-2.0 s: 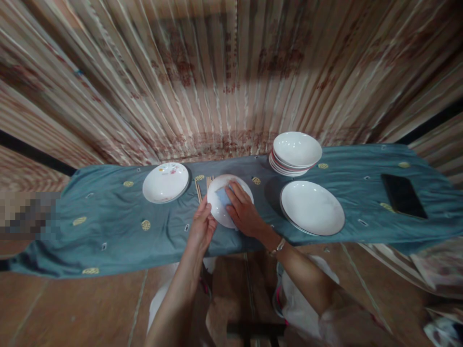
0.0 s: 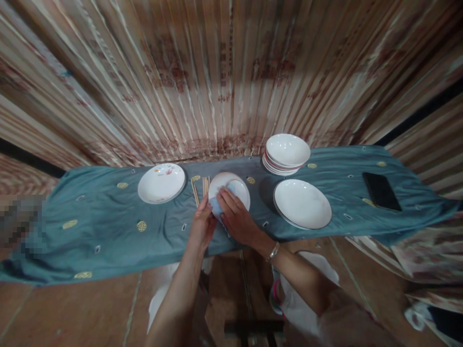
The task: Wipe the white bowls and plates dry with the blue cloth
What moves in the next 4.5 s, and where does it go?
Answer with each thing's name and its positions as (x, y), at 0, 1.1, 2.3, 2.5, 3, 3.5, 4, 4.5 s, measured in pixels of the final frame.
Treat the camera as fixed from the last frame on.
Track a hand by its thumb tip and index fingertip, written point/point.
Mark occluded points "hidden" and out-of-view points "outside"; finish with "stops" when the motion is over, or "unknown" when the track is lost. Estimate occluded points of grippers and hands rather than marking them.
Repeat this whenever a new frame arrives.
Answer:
light blue cloth: (220, 200) (238, 185) (245, 200) (245, 207) (239, 209) (226, 213) (220, 198) (221, 207)
right hand: (222, 216)/(215, 197) (240, 177)/(234, 170) (247, 193)/(242, 187) (247, 199)/(243, 191) (237, 221)/(242, 198) (227, 225)/(221, 207) (217, 214)/(211, 196) (223, 219)/(215, 202)

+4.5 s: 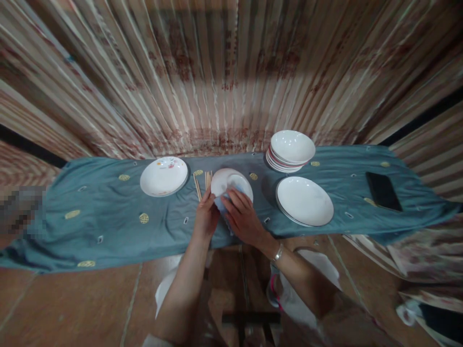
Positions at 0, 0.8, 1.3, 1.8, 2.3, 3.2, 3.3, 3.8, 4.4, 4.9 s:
white bowl: (231, 193) (236, 190) (236, 189) (236, 191) (240, 190) (237, 192) (237, 194) (236, 201) (231, 196) (227, 190)
light blue cloth: (224, 201) (220, 186) (224, 187) (228, 182) (230, 182) (251, 181) (250, 182) (244, 186) (244, 184) (248, 187)
left hand: (217, 194)/(214, 184) (218, 191)/(218, 188) (215, 190)/(219, 188) (222, 194)/(222, 184) (226, 197)/(225, 187) (223, 196)/(220, 187) (222, 197)/(220, 189) (218, 191)/(219, 192) (210, 188)/(210, 191) (204, 188)/(205, 180)
right hand: (225, 213)/(217, 197) (219, 193)/(212, 178) (225, 206)/(216, 191) (228, 190)/(221, 177) (231, 188)/(220, 179) (255, 178)/(249, 172) (254, 179)/(248, 174) (247, 182)/(240, 178) (248, 181)/(241, 178) (252, 185)/(245, 179)

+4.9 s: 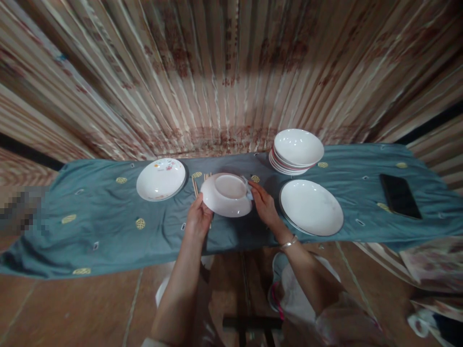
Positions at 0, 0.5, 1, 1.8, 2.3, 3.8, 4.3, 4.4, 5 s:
white bowl: (227, 195) (225, 192) (226, 191) (230, 189) (230, 189) (234, 189) (235, 189) (235, 189) (230, 190)
light blue cloth: (249, 192) (244, 197) (232, 199) (237, 182) (242, 183) (236, 185) (245, 181) (245, 181) (248, 194)
left hand: (203, 192)/(204, 184) (205, 193)/(205, 183) (209, 191)/(211, 186) (222, 195)/(222, 195) (221, 195)/(222, 195) (224, 196)/(225, 194) (228, 199)/(230, 196) (228, 199)/(230, 196) (220, 194)/(220, 193)
right hand: (253, 190)/(247, 183) (245, 208)/(244, 191) (231, 216)/(226, 198) (235, 199)/(235, 176) (245, 195)/(242, 178) (232, 205)/(230, 184) (246, 183)/(244, 170) (247, 184)/(245, 171) (249, 197)/(248, 186)

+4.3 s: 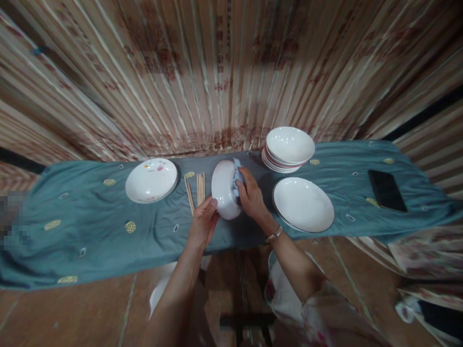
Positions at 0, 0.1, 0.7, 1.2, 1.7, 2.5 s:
white bowl: (226, 189) (226, 189) (222, 190) (222, 190) (223, 189) (236, 186)
light blue cloth: (237, 180) (237, 180) (241, 193) (237, 210) (225, 206) (225, 187)
left hand: (220, 199)/(223, 196) (219, 199)/(222, 196) (212, 194)/(212, 193) (209, 190)/(209, 192) (211, 192)/(212, 194) (225, 203)/(226, 204)
right hand: (238, 183)/(237, 169) (240, 183)/(238, 170) (242, 196)/(241, 185) (239, 213)/(233, 199) (233, 216)/(220, 203) (224, 202)/(213, 185)

